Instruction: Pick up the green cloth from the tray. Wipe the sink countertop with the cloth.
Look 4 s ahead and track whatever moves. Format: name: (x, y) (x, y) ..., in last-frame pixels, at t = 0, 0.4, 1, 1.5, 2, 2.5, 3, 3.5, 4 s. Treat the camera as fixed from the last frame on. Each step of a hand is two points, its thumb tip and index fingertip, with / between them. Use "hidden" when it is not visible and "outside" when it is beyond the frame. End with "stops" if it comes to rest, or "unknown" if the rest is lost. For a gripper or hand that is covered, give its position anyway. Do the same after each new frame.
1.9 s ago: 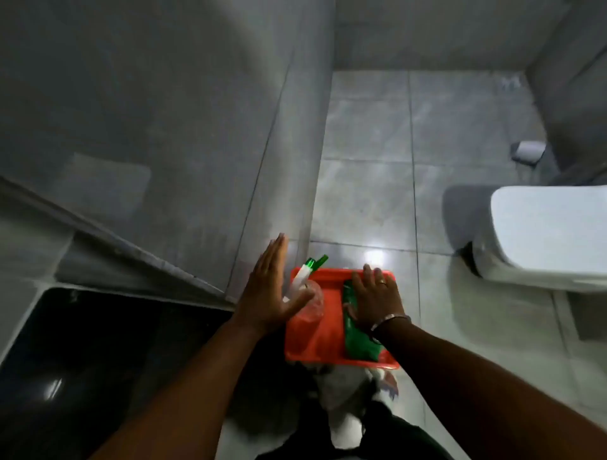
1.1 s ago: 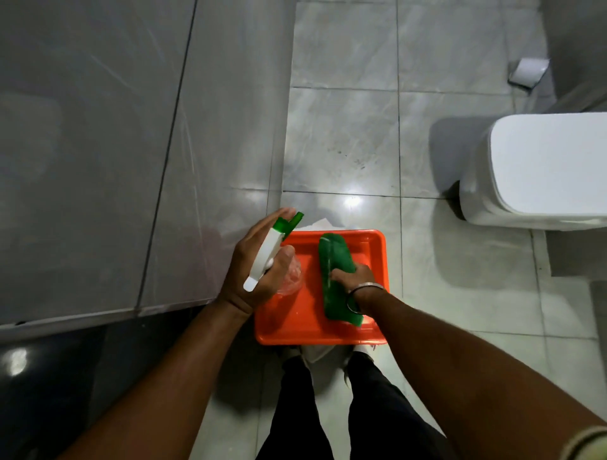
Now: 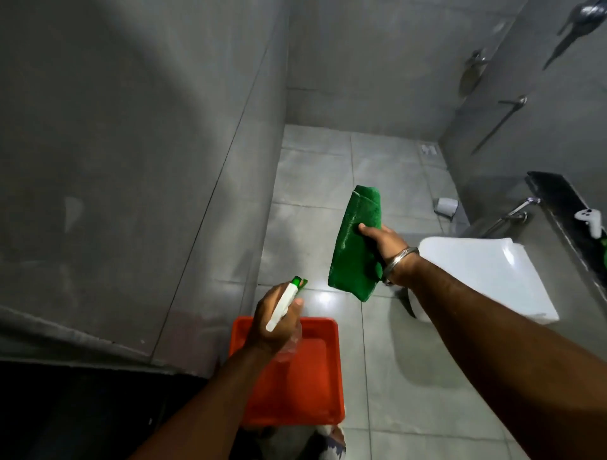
green cloth: (356, 245) (341, 295) outside outside outside (1, 407) outside outside outside
clear spray bottle with white and green nozzle: (286, 330) (272, 341) (262, 359) (262, 359) hidden hidden hidden hidden hidden
left hand: (300, 298)/(298, 289) (287, 320)/(268, 301) (222, 433)/(228, 443) outside outside outside outside outside outside
right hand: (357, 227)/(354, 226) (342, 277)/(337, 275) outside (78, 456)/(75, 439) outside (11, 428)/outside outside outside outside

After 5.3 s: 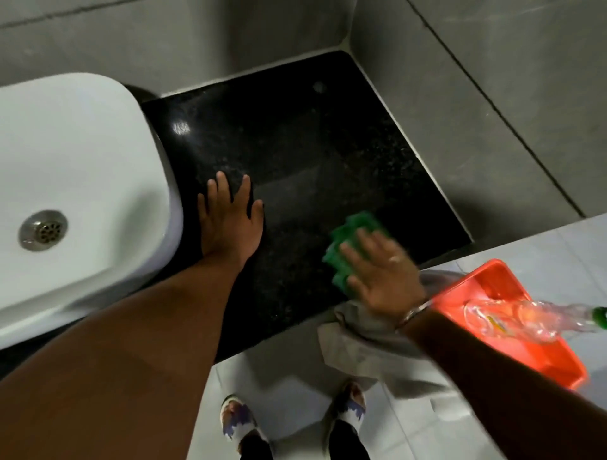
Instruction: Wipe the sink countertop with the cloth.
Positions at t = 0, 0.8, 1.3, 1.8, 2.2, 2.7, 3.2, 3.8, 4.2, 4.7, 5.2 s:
green cloth: (360, 254) (288, 288) (64, 384) outside (106, 365) outside outside outside outside outside outside
left hand: (256, 203)/(242, 180) (50, 417)/(60, 404) outside outside outside outside outside outside outside outside outside
right hand: (353, 274)/(348, 248) (268, 312)/(279, 275) (53, 425)/(54, 376) outside (89, 396)/(114, 348) outside outside outside outside outside outside

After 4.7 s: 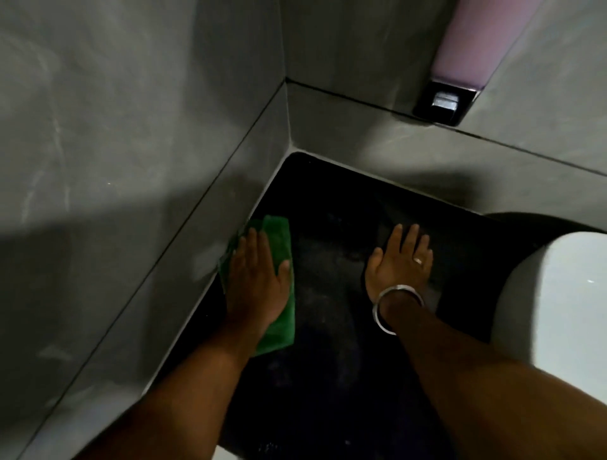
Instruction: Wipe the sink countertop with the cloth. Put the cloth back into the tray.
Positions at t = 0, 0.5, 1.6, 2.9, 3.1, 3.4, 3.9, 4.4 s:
green cloth: (267, 283) (307, 191) (254, 330) (374, 436) (312, 408) (243, 367) (299, 416) outside
left hand: (282, 264)/(256, 236) (327, 175)/(302, 155) (283, 318)/(252, 285) outside/(410, 426) (324, 447)/(332, 391) (279, 380)/(268, 327) outside/(253, 392) outside/(349, 423)
right hand: (379, 253)/(402, 230) (380, 253)/(403, 231) (381, 251)/(406, 228) (378, 251)/(403, 230) (378, 251)/(402, 229) (374, 252)/(401, 229) (315, 421)/(347, 389) outside

